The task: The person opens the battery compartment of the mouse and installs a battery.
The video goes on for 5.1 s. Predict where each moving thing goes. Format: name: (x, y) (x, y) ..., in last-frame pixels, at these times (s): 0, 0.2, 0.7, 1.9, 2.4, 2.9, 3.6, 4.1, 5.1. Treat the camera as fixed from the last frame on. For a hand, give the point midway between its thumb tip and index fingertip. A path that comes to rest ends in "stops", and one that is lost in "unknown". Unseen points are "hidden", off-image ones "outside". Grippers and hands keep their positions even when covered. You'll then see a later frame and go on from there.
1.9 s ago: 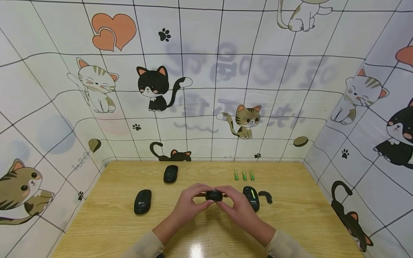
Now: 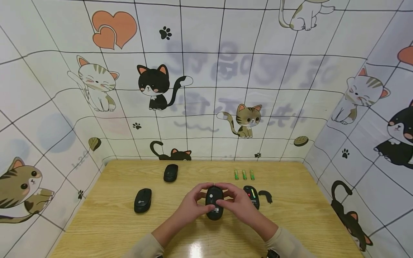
curved black battery cover: (216, 190) (216, 190) (216, 190) (217, 191) (217, 189) (218, 188) (223, 183) (242, 182) (279, 187)
right hand: (218, 193) (219, 193) (219, 194) (218, 194) (219, 192) (220, 190) (227, 184) (245, 183) (282, 186)

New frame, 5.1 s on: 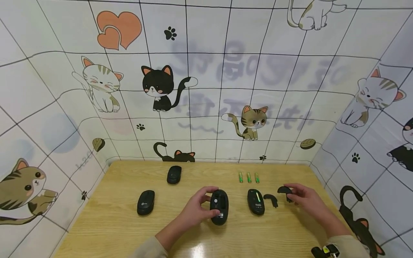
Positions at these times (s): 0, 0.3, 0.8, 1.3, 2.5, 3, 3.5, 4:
right hand: (288, 190) (290, 193) (289, 195) (289, 196) (278, 182) (263, 176) (259, 176) (260, 178)

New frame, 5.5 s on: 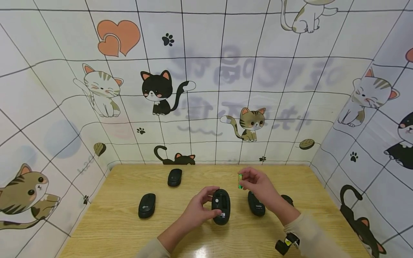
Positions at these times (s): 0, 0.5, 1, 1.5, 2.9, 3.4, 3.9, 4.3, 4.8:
black mouse with white label: (221, 207) (218, 205) (218, 205) (219, 205) (220, 202) stops
green AA battery: (240, 181) (229, 189) (224, 194) stops
left hand: (223, 200) (220, 198) (220, 198) (221, 198) (222, 195) stops
right hand: (241, 179) (230, 186) (225, 190) (224, 192) (225, 197) (226, 198) (227, 200) (226, 200) (225, 197)

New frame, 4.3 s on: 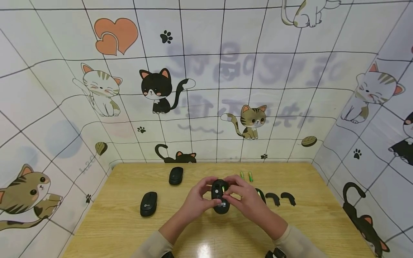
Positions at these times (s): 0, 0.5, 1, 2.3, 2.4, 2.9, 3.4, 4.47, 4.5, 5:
black mouse with white label: (221, 197) (221, 199) (221, 199) (227, 199) (228, 199) (234, 198) (237, 198) stops
green AA battery: (223, 190) (224, 193) (224, 194) (230, 194) (231, 193) (237, 192) (240, 192) (241, 194) stops
left hand: (223, 190) (223, 192) (223, 192) (228, 199) (230, 199) (235, 198) (239, 198) stops
right hand: (227, 199) (226, 195) (224, 200) (231, 200) (232, 199) (237, 198) (240, 199) stops

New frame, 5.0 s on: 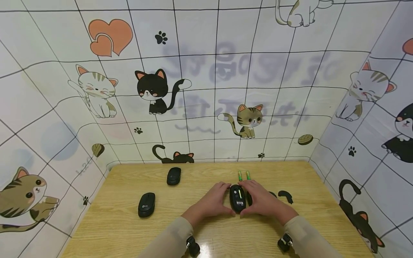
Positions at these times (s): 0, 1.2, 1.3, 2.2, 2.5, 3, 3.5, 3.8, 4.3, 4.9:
left hand: (236, 198) (218, 192) (215, 191) (178, 176) (174, 174) (174, 175) (174, 177) (174, 178) (175, 178) (177, 177)
right hand: (240, 198) (226, 190) (222, 190) (189, 179) (186, 176) (182, 173) (178, 175) stops

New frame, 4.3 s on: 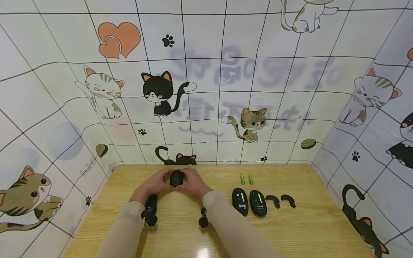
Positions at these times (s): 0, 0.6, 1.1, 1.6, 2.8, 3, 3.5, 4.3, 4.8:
black wireless mouse: (177, 178) (179, 178) (189, 179) (201, 182) (219, 192) (218, 192) (219, 192) (220, 194) (220, 199)
left hand: (177, 180) (180, 179) (189, 180) (201, 184) (220, 196) (220, 196) stops
right hand: (179, 179) (182, 179) (192, 179) (203, 183) (222, 191) (222, 191) (223, 191) stops

